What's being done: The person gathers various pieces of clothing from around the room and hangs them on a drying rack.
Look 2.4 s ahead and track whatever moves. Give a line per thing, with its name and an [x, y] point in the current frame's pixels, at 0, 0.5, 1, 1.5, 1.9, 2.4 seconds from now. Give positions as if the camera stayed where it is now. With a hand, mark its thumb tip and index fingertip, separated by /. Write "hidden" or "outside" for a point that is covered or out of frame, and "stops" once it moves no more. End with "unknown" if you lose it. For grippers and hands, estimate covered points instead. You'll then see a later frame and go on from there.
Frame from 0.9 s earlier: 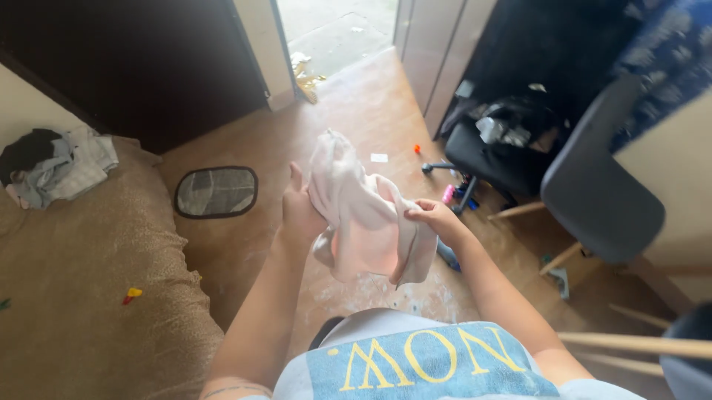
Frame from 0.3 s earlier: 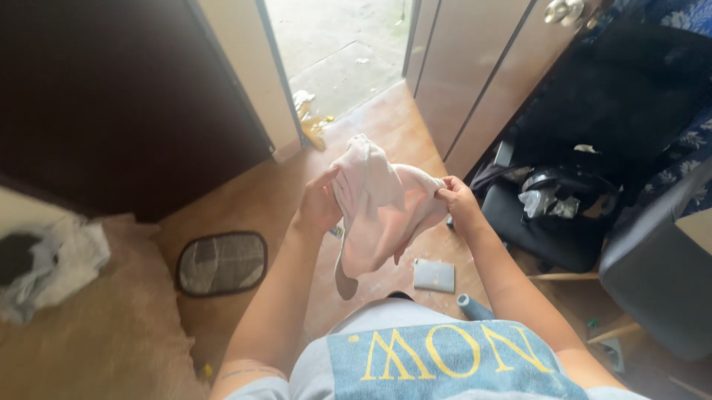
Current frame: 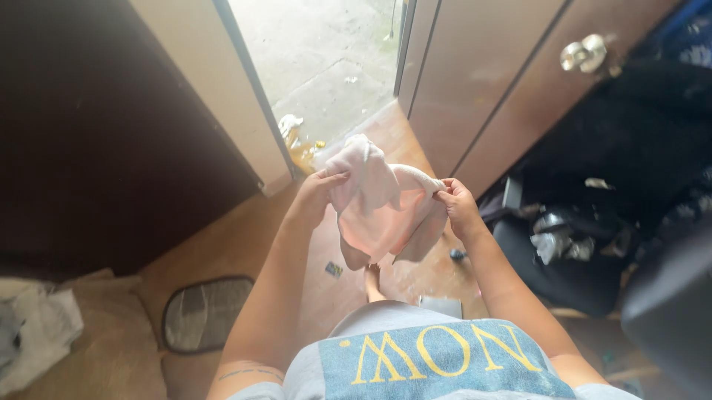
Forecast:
pale pink garment: [384, 204] [370, 62] [367, 18] outside outside outside
left hand: [342, 173]/[351, 167] [328, 11]/[332, 16] outside outside outside outside
right hand: [435, 191]/[433, 184] [415, 41]/[412, 38] [420, 2]/outside outside outside outside

